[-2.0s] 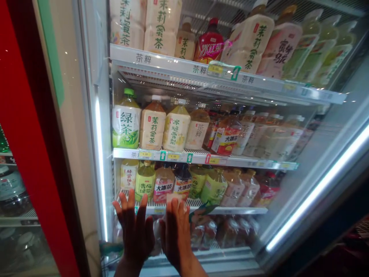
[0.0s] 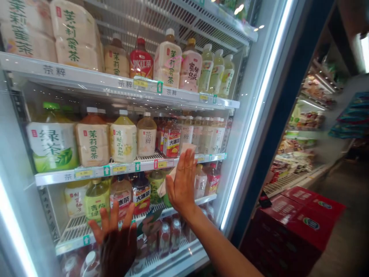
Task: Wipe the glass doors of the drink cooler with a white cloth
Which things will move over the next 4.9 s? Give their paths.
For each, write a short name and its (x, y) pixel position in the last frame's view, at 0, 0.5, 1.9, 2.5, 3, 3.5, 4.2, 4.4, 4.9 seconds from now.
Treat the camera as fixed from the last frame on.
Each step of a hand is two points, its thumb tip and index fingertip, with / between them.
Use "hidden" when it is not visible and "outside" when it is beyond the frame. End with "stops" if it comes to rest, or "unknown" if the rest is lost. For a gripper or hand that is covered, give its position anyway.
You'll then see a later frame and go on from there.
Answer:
white cloth: (179, 168) (117, 176) (61, 196) (59, 201) (101, 178) (161, 168) (187, 193) (190, 195) (171, 197)
left hand: (129, 222)/(132, 209) (97, 234)/(84, 219) (60, 257)/(34, 240) (62, 258)/(40, 241) (84, 241)/(69, 224) (121, 226)/(119, 209) (157, 224)/(161, 207) (160, 220)/(162, 203) (137, 218)/(140, 202)
right hand: (168, 174)/(184, 155) (110, 188)/(109, 163) (62, 229)/(41, 198) (59, 231)/(42, 196) (94, 194)/(83, 161) (150, 184)/(156, 161) (174, 207)/(185, 191) (181, 208)/(187, 193) (160, 212)/(165, 196)

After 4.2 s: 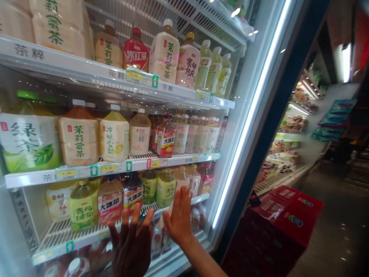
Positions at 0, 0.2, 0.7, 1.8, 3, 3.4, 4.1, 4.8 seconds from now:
white cloth: (180, 195) (183, 197) (164, 200) (82, 205) (163, 168) (174, 199) (213, 136) (133, 123)
left hand: (148, 230)/(153, 212) (151, 225)/(154, 207) (127, 225)/(130, 208) (56, 241)/(22, 231) (92, 234)/(78, 217) (115, 226)/(102, 210) unknown
right hand: (167, 211)/(179, 194) (174, 211)/(181, 196) (152, 216)/(157, 200) (74, 225)/(70, 199) (152, 182)/(160, 163) (166, 214)/(169, 201) (199, 145)/(222, 127) (130, 147)/(126, 97)

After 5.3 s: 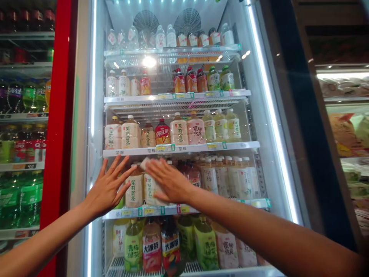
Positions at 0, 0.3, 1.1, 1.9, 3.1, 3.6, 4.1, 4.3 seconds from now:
white cloth: (151, 169) (171, 113) (162, 82) (121, 41) (208, 18) (221, 19) (229, 27) (215, 28)
left hand: (129, 183)/(136, 166) (143, 143)/(150, 129) (152, 90)/(153, 69) (114, 46)/(106, 26) (186, 30)/(184, 8) (196, 41)/(195, 20) (189, 35)/(186, 20) (180, 41)/(178, 23)
right hand: (152, 190)/(148, 164) (162, 127)/(163, 104) (157, 88)/(159, 81) (113, 42)/(113, 27) (194, 36)/(202, 3) (207, 33)/(222, 6) (216, 39)/(233, 11) (202, 43)/(216, 14)

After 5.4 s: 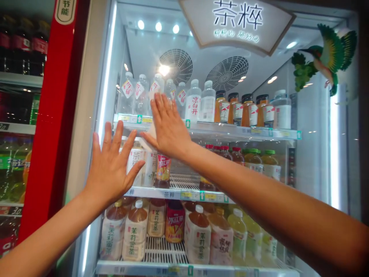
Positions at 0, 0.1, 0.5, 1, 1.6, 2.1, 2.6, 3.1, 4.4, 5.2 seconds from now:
white cloth: (155, 127) (146, 153) (191, 168) (214, 164) (198, 195) (194, 217) (189, 214) (191, 183) (205, 196) (249, 198)
left hand: (143, 163)/(137, 131) (147, 172)/(137, 135) (170, 153)/(175, 128) (238, 188)/(233, 157) (204, 202)/(218, 178) (194, 208)/(214, 191) (193, 208)/(212, 190) (195, 192)/(212, 173) (215, 212)/(234, 197) (255, 213)/(277, 202)
right hand: (140, 136)/(149, 103) (134, 154)/(139, 121) (181, 168)/(181, 134) (211, 163)/(232, 132) (221, 196)/(233, 168) (219, 197)/(231, 170) (222, 209)/(232, 183) (222, 210)/(230, 184) (249, 202)/(266, 179) (275, 191)/(307, 171)

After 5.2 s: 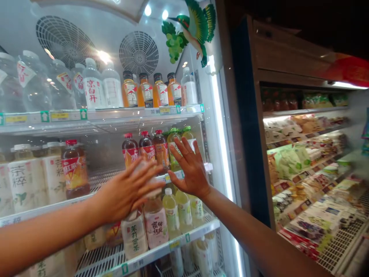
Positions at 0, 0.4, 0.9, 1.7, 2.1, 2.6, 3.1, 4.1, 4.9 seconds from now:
white cloth: (144, 183) (143, 206) (120, 184) (56, 262) outside outside (55, 230) (50, 272) (49, 275)
left hand: (150, 196)/(166, 179) (145, 210)/(162, 194) (132, 204)/(146, 183) (78, 254)/(83, 227) (44, 265)/(30, 240) (37, 260)/(15, 237) (79, 234)/(65, 211) (84, 255)/(69, 234) (77, 268)/(66, 250)
right hand: (169, 168)/(173, 144) (170, 169)/(173, 146) (171, 169)/(170, 148) (104, 214)/(106, 187) (101, 223)/(104, 199) (102, 223)/(104, 200) (103, 223)/(104, 200) (105, 223)/(104, 201) (111, 232)/(108, 212)

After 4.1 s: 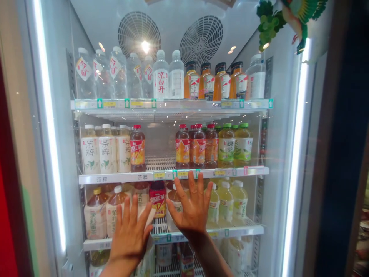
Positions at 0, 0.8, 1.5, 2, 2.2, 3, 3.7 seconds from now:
white cloth: (138, 219) (133, 221) (155, 218) (180, 215) (190, 256) (194, 253) (155, 244)
left hand: (154, 216)/(151, 197) (145, 223)/(146, 208) (164, 227)/(170, 210) (187, 236)/(197, 216) (191, 253)/(210, 241) (191, 249)/(209, 240) (159, 248)/(168, 229)
right hand: (169, 196)/(176, 178) (172, 205)/(177, 188) (185, 252)/(181, 234) (212, 236)/(222, 220) (212, 234)/(219, 217) (213, 235)/(221, 219) (215, 236)/(223, 221)

